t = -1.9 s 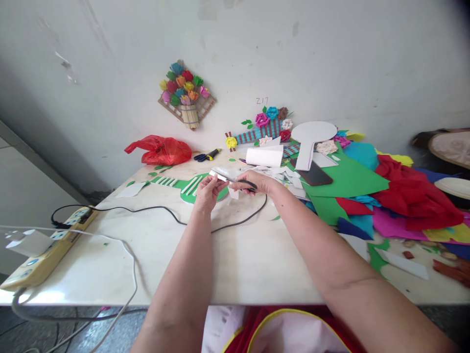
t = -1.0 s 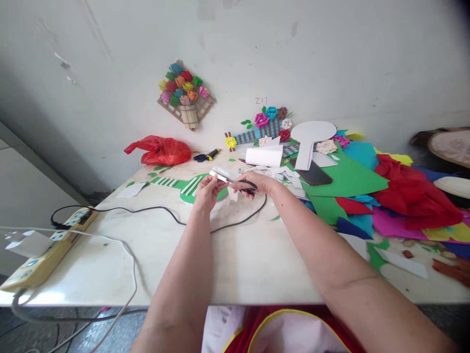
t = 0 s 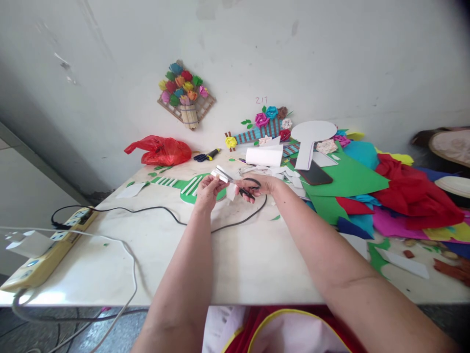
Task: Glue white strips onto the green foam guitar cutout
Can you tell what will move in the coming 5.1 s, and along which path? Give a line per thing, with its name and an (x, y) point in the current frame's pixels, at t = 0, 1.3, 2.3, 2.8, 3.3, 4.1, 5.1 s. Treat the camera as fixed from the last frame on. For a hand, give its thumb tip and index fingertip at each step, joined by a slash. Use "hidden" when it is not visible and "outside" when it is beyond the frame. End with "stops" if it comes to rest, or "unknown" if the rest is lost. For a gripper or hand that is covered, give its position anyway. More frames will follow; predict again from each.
black-handled scissors: (239, 184) (250, 181) (235, 183) (235, 182) (236, 183) (236, 182) (263, 160)
curled white paper sheet: (264, 156) (264, 156) (264, 156) (264, 156) (264, 156) (264, 156) (247, 155)
right hand: (234, 183)/(237, 196) (247, 184)/(250, 193) (226, 186)/(233, 193) (227, 187)/(234, 191) (228, 185)/(234, 192) (229, 186)/(235, 190) (257, 162)/(256, 155)

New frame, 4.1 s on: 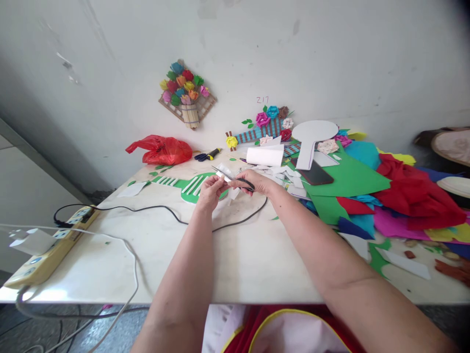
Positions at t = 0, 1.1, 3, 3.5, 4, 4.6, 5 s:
black-handled scissors: (236, 181) (264, 160) (267, 177) stops
small white strip: (222, 176) (218, 176) (186, 183) (186, 183) (185, 184) (189, 184) (191, 185)
white hot glue gun: hidden (244, 181) (244, 181) (244, 181) (239, 179) (222, 172) (242, 165)
green foam guitar cutout: (192, 186) (192, 186) (192, 186) (192, 186) (192, 186) (192, 186) (209, 187)
curled white paper sheet: (265, 156) (247, 155) (264, 155) stops
left hand: (225, 179)/(221, 182) (219, 175)/(216, 180) (187, 184)/(186, 186) stops
right hand: (229, 185)/(236, 190) (258, 162)/(256, 155) (226, 181)/(223, 181) (256, 166)/(258, 163) (249, 187)/(250, 182) (229, 181)/(229, 178) (248, 176)/(248, 174)

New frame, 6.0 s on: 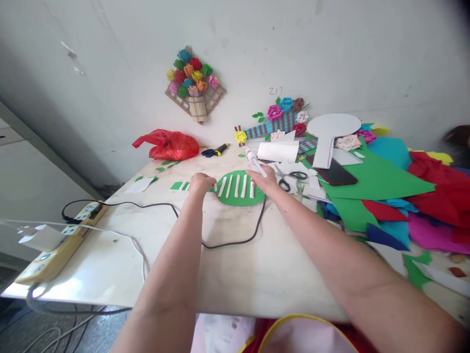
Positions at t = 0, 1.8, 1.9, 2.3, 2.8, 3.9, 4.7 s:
white hot glue gun: (254, 162) hidden (259, 158) (255, 147) (227, 159) (212, 165) (216, 162)

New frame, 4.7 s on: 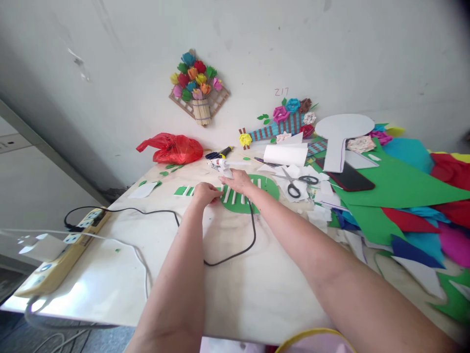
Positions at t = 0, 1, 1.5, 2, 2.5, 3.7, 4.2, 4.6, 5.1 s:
white hot glue gun: (222, 167) (239, 164) stops
left hand: (223, 193)/(219, 196) (221, 195)/(221, 194) (224, 194)/(222, 186) (220, 192)/(218, 182) (207, 188)/(207, 188) (219, 196)/(217, 197) (220, 195)/(216, 197) (221, 196)/(216, 198) (220, 194)/(218, 187)
right hand: (221, 177)/(224, 177) (240, 179)/(238, 175) (240, 179)/(238, 174) (240, 179)/(239, 175) (241, 179)/(239, 176) (240, 180)/(239, 177) stops

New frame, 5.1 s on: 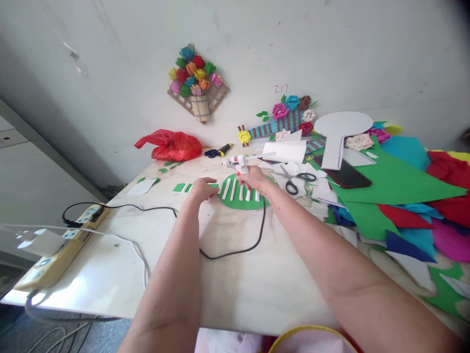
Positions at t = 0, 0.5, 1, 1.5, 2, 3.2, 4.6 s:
left hand: (218, 191)/(216, 183) (218, 190)/(217, 178) (221, 195)/(220, 173) (217, 195)/(219, 172) (217, 196)/(223, 173) (219, 188)/(216, 189) (211, 189)/(210, 188)
right hand: (237, 178)/(237, 176) (238, 175)/(239, 175) (242, 171)/(247, 176) stops

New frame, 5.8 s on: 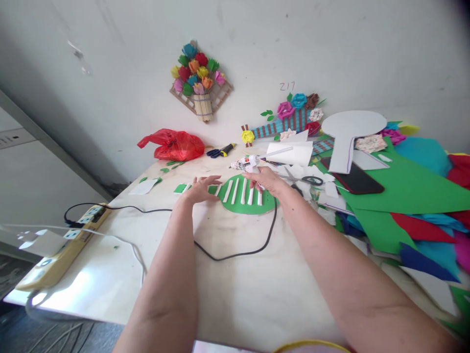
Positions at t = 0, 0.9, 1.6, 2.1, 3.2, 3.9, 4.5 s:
white hot glue gun: (249, 164) (248, 164) (251, 158) (267, 142) (241, 166) (243, 165) (235, 173)
left hand: (219, 198)/(222, 177) (218, 199)/(219, 176) (208, 187)/(211, 173) (197, 179)/(197, 180) (199, 183)/(199, 182) (218, 193)/(214, 193) (213, 195)/(213, 193)
right hand: (242, 175)/(249, 178) (243, 175)/(248, 178) (246, 170)/(251, 172) (259, 155)/(261, 158) (241, 180)/(244, 181) (241, 178)/(243, 178) (241, 181)/(240, 175)

